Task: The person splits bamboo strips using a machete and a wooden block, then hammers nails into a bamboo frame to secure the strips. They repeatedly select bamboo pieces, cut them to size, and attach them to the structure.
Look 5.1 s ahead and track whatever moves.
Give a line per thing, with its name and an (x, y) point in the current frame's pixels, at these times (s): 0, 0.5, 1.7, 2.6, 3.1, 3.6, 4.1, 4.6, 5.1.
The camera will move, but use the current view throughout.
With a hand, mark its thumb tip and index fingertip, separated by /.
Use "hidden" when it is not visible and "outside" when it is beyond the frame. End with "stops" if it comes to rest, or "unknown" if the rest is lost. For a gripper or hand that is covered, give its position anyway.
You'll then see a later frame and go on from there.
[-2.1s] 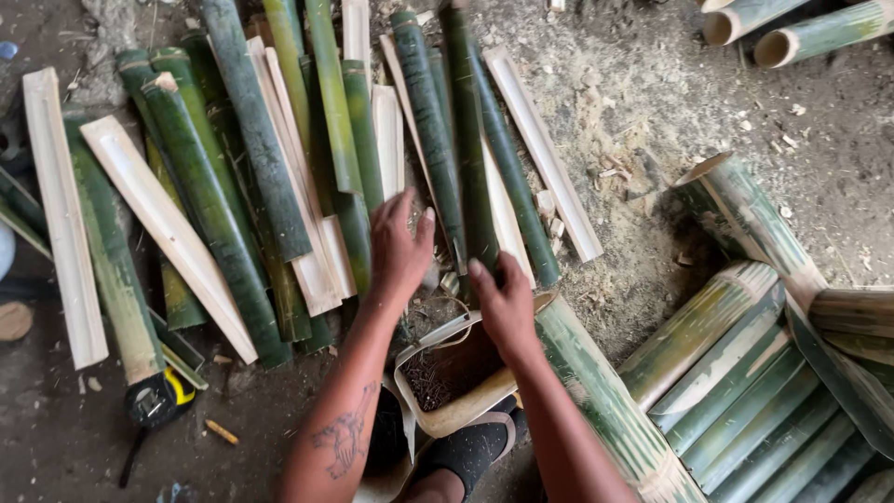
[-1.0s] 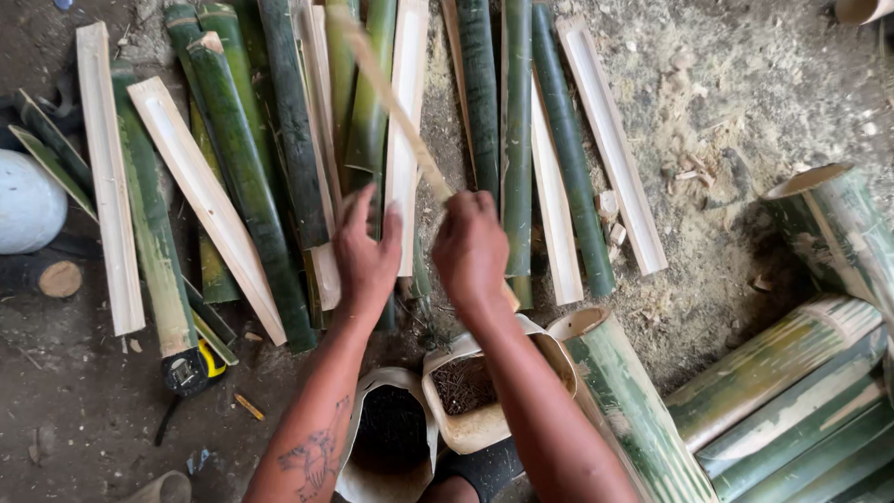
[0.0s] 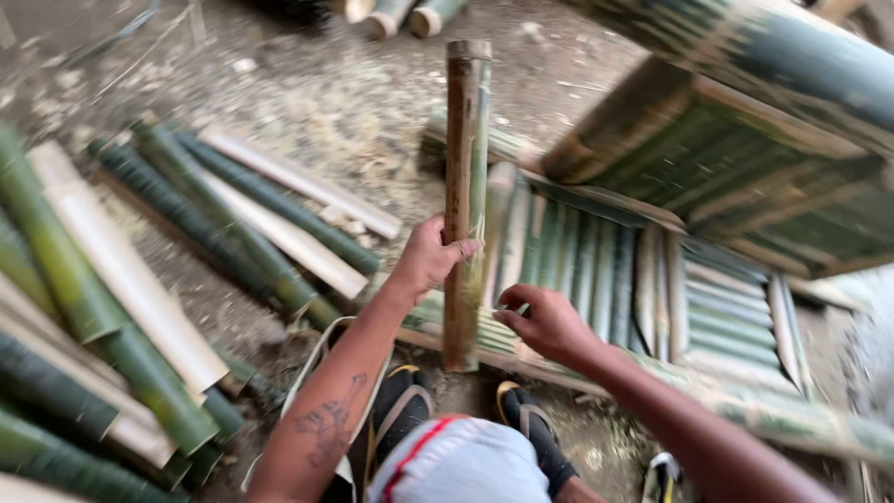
yellow-green split bamboo strip: (465, 207) (564, 274) (775, 355) outside (655, 498) outside outside outside outside
left hand: (478, 240)/(473, 228) (587, 278)/(568, 264) (790, 418)/(762, 384) outside/(695, 500) outside outside/(685, 499) outside/(685, 497) outside/(689, 495) outside/(690, 502)
right hand: (500, 303)/(502, 298) (654, 305)/(667, 276) (727, 477)/(726, 472) outside outside outside outside outside outside

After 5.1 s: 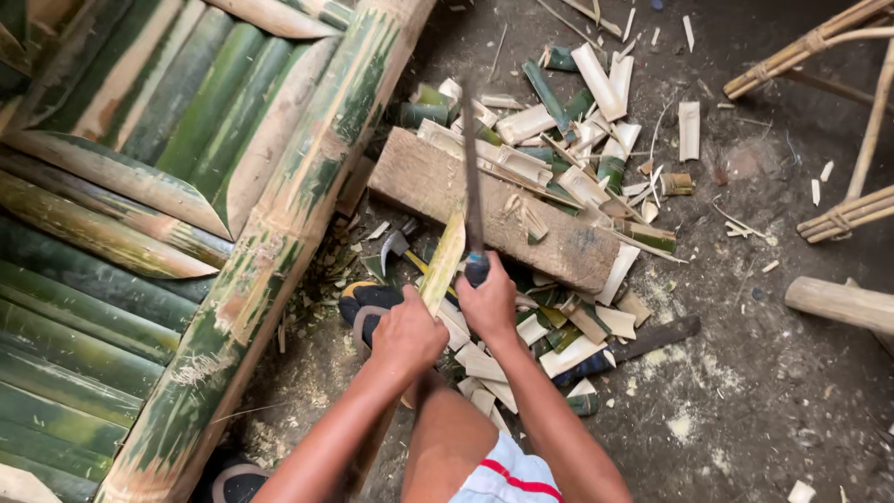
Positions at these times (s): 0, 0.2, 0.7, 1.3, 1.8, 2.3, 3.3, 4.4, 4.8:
yellow-green split bamboo strip: (408, 347) (408, 339) (402, 339) (409, 335) (407, 338) (365, 326) (284, 255) (207, 334) (231, 323)
machete with blue-banded black handle: (472, 189) (604, 143) (538, 174) (471, 195) (509, 174) (547, 242) (482, 232) (332, 260) (332, 264)
left hand: (433, 322)/(411, 306) (432, 322)/(411, 304) (425, 324)/(403, 309) (428, 321)/(409, 305) (427, 325)/(407, 310) (412, 308)/(394, 287) (340, 237)/(338, 233) (249, 325)/(197, 307) (251, 313)/(214, 304)
right hand: (466, 270)/(475, 260) (484, 261)/(498, 254) (475, 282)/(488, 276) (469, 280)/(477, 270) (470, 271)/(479, 266) (508, 277)/(514, 279) (489, 272)/(492, 294) (374, 303)/(386, 300) (366, 308)/(377, 306)

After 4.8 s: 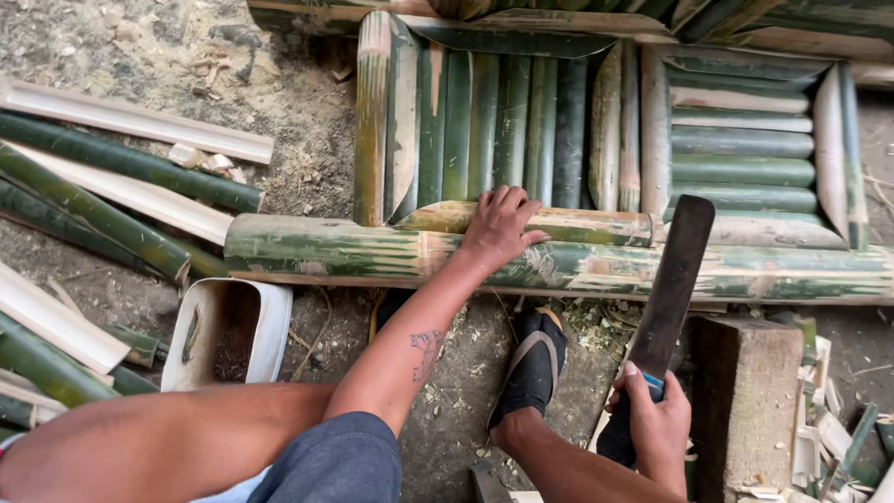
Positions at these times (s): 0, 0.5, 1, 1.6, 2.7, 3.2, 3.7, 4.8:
yellow-green split bamboo strip: (524, 224) (518, 218) (511, 216) (514, 209) (556, 230) (625, 440) (619, 445) (615, 441)
machete with blue-banded black handle: (661, 319) (635, 307) (654, 290) (657, 275) (782, 493) outside outside outside
left hand: (543, 239)/(535, 202) (542, 240)/(532, 200) (533, 235)/(523, 199) (531, 233)/(525, 197) (585, 252)/(560, 216) (639, 463)/(639, 440) (626, 464)/(622, 443) (622, 457)/(632, 439)
right hand: (629, 362)/(629, 369) (587, 364)/(597, 363) (640, 371)/(684, 321) (645, 361)/(675, 300) outside outside outside outside

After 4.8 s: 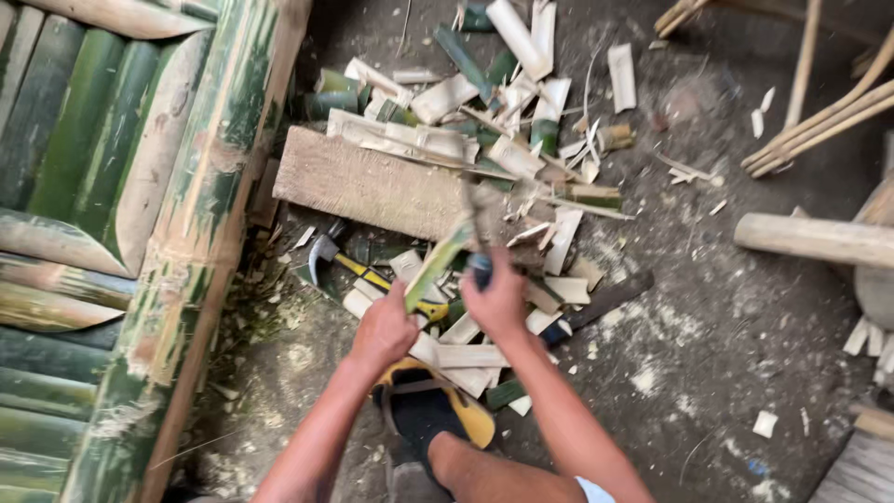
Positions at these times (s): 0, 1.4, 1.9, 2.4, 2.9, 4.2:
yellow-green split bamboo strip: (395, 310) (422, 271) (413, 255) (372, 267) (352, 236) (340, 160)
machete with blue-banded black handle: (475, 231) (502, 145) (472, 130) (456, 176) (458, 190) (415, 114)
left hand: (409, 310)/(403, 286) (403, 310)/(402, 286) (389, 292)/(387, 267) (390, 274)/(376, 249) (286, 294)/(293, 294) (263, 161)/(246, 173)
right hand: (478, 265)/(491, 255) (474, 258)/(494, 247) (474, 256)/(491, 246) (455, 266)/(469, 256) (456, 261)/(465, 246) (460, 248)/(470, 224)

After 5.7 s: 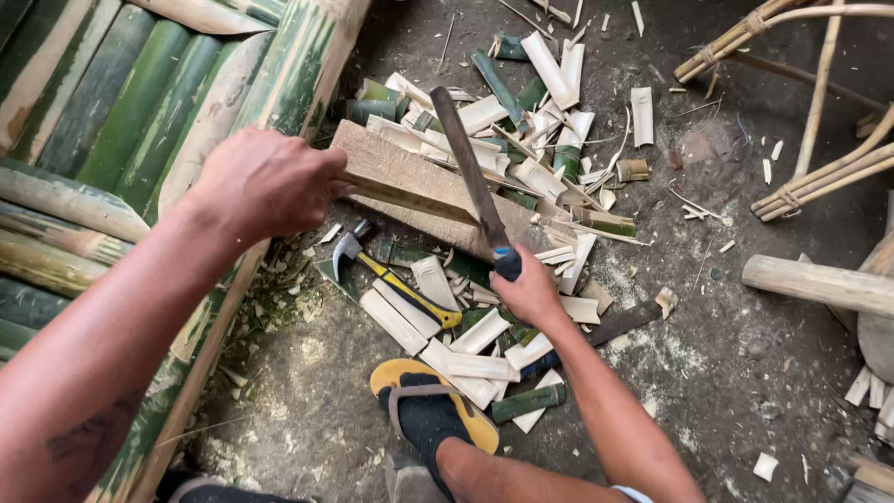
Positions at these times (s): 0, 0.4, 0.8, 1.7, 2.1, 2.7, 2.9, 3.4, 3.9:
yellow-green split bamboo strip: (388, 193) (383, 183) (377, 179) (379, 191) (376, 184) (374, 182) (378, 184) (331, 177) (346, 194)
machete with blue-banded black handle: (475, 184) (470, 133) (462, 187) (466, 166) (468, 190) (455, 203) (508, 183) (538, 241) (498, 215)
left hand: (317, 169)/(310, 178) (301, 168)/(288, 176) (303, 163)/(285, 168) (310, 172)/(293, 175) (316, 172)/(290, 183) (308, 161)/(292, 167) (309, 153)/(299, 160) (257, 178)/(223, 199) (288, 191)/(257, 199)
right hand: (491, 270)/(505, 241) (506, 268)/(518, 249) (488, 278)/(500, 255) (491, 276)/(502, 254) (481, 281)/(492, 266) (485, 287)/(496, 266) (494, 283)/(507, 272) (504, 289)/(508, 284) (484, 303)/(498, 294)

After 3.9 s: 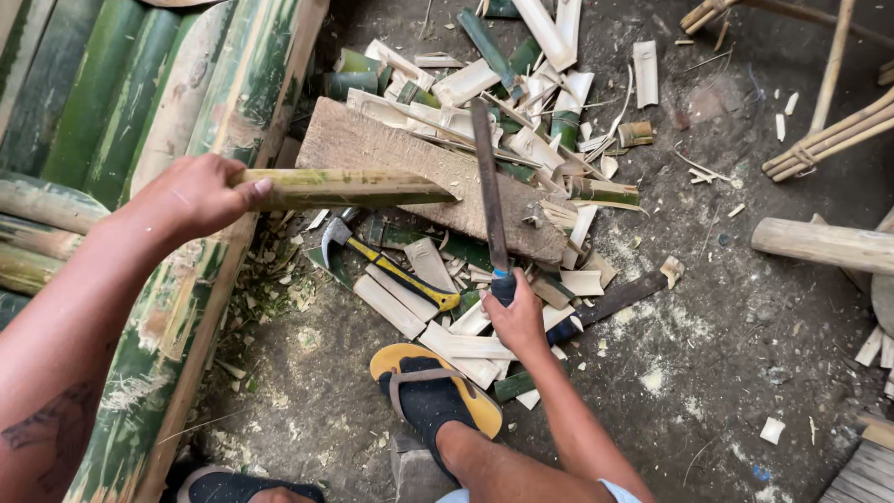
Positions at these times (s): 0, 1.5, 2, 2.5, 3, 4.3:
yellow-green split bamboo strip: (335, 187) (339, 173) (352, 171) (346, 164) (341, 178) (355, 281)
machete with blue-banded black handle: (492, 203) (434, 184) (455, 196) (449, 175) (463, 178) (447, 221)
left hand: (274, 187)/(245, 197) (264, 155)/(250, 171) (288, 153)/(260, 162) (275, 151)/(262, 163) (279, 152)/(262, 160) (320, 323)/(312, 337)
right hand: (480, 293)/(494, 283) (475, 268)/(486, 254) (471, 272)/(482, 260) (471, 268)/(484, 247) (481, 263)/(495, 255) (461, 276)/(467, 270)

